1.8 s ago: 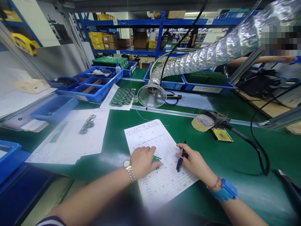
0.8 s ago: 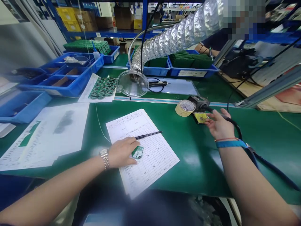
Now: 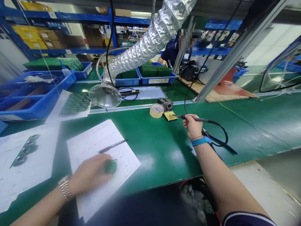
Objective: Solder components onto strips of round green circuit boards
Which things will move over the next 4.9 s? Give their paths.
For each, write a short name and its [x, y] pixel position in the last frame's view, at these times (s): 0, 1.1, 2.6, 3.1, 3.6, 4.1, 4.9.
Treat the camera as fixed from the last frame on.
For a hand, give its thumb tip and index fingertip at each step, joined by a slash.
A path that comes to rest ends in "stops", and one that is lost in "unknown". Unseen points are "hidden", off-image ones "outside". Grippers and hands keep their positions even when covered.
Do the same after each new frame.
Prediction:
single round green circuit board: [110, 166] [141, 156] stops
black soldering iron: [192, 119] [173, 165] [168, 165] [168, 165] [167, 164] [168, 165] [172, 158]
thin solder wire: hidden [135, 150] [136, 150] [135, 150] [136, 151] [138, 151] [132, 144]
left hand: [111, 173]/[114, 161] [131, 148]/[132, 151] [134, 149]/[135, 152] [130, 151]/[132, 153] [131, 151]/[134, 154] [135, 151]/[136, 154] [129, 144]/[131, 144]
right hand: [186, 116]/[186, 116] [159, 160]/[159, 158] [156, 162]/[156, 162] [156, 162]/[155, 161] [155, 162]/[155, 162] [156, 163]/[155, 162] [163, 156]/[165, 154]

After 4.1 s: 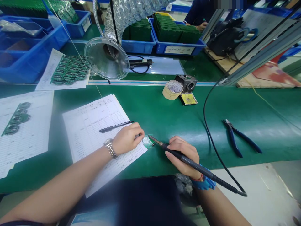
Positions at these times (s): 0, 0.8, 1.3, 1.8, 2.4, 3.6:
black pen: [116, 126] [116, 126] [116, 126] [116, 126] [116, 126] [106, 123]
single round green circuit board: [148, 141] [148, 141] [148, 141] [148, 141] [142, 130] [96, 124]
black soldering iron: [189, 161] [194, 153] [195, 153] [198, 143] [224, 98] [210, 94]
thin solder wire: [145, 135] [139, 126] [139, 129] [131, 112] [125, 103] [125, 103]
left hand: [142, 135]/[144, 139] [135, 127]/[138, 127] [138, 129]/[136, 132] [137, 128]/[137, 118] [143, 128]/[144, 124] [52, 139]/[52, 133]
right hand: [168, 153]/[168, 153] [178, 147]/[182, 146] [178, 146]/[181, 145] [182, 135]/[185, 131] [220, 93]/[216, 91] [106, 128]/[102, 121]

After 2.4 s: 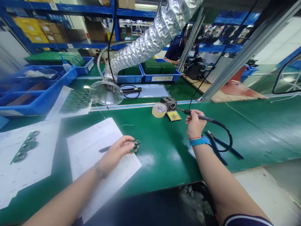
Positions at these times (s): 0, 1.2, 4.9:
single round green circuit board: [135, 146] [97, 145] hidden
black soldering iron: [195, 115] [179, 112] [179, 112]
left hand: [134, 145]/[136, 141] [60, 161]/[58, 156] unknown
right hand: [192, 111]/[190, 110] [105, 148]/[101, 142] unknown

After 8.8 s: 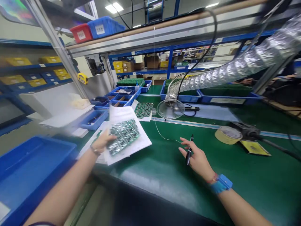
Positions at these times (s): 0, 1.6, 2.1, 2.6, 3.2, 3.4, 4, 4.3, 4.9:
black pen: [190, 151] hidden hidden [210, 179] [263, 189] [241, 189] [256, 207] [241, 196] [229, 174]
green circuit board panel with paper sheets: [124, 136] [148, 139] stops
white printed form: [119, 139] [119, 139] [115, 140] [102, 120] [208, 186] [211, 183] [228, 196] [212, 185] [212, 185]
strip of round green circuit boards: hidden [114, 124] [102, 118] [77, 105] [164, 144] [164, 148] [174, 139] [163, 123] [185, 155]
left hand: [119, 137]/[119, 127] [116, 128]/[114, 127] [107, 128]/[105, 127] [97, 119]/[94, 112] [184, 157]/[180, 155] [180, 161]/[174, 154] [184, 150]/[181, 145] [174, 127]/[171, 127] [202, 153]/[203, 153]

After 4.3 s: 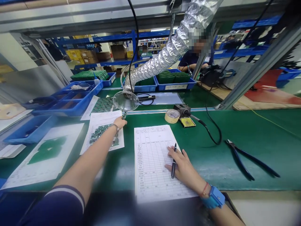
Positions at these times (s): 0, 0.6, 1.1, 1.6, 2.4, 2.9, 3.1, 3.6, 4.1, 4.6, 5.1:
black pen: [174, 161] [162, 148] [159, 139] [166, 137] [164, 138] [168, 137] [169, 136] [170, 136] [174, 133] [172, 137] [173, 138]
strip of round green circuit boards: [124, 116] [141, 140] [141, 140] [140, 139] [148, 144] [153, 141] [152, 140] [153, 141] [153, 144] stops
single round green circuit board: hidden [147, 145] [149, 143] [157, 145] [157, 165] stops
left hand: [129, 118]/[128, 118] [146, 137]/[149, 136] [145, 137]/[149, 134] [144, 141]/[148, 135] [148, 148]/[149, 139] [144, 147]/[146, 141] [144, 145]/[146, 140] [144, 146]/[146, 140] [146, 151]/[147, 142] stops
right hand: [169, 164]/[168, 156] [155, 149]/[155, 142] [152, 139]/[155, 137] [158, 140]/[160, 136] [157, 139]/[160, 135] [163, 140]/[166, 136] [163, 138]/[166, 135] [163, 138]/[166, 135] [167, 129]/[164, 129] [164, 132]/[164, 131] [164, 132]/[165, 131]

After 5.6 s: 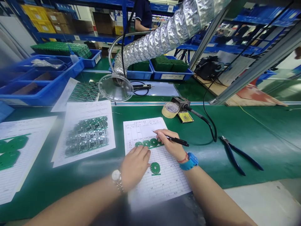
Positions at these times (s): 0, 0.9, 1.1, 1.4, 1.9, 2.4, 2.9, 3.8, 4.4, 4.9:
black pen: [173, 139] [164, 140] [164, 141] [165, 141] [164, 141] [165, 141] [165, 140] [165, 140] [174, 138] [172, 139]
right hand: [159, 133]/[155, 135] [147, 138]/[151, 140] [147, 137]/[152, 143] [147, 137]/[152, 144] [146, 137]/[151, 143] [147, 137]/[152, 143] [147, 137]/[152, 143] [148, 137]/[153, 143] [156, 134]/[159, 136] [153, 135]/[158, 141]

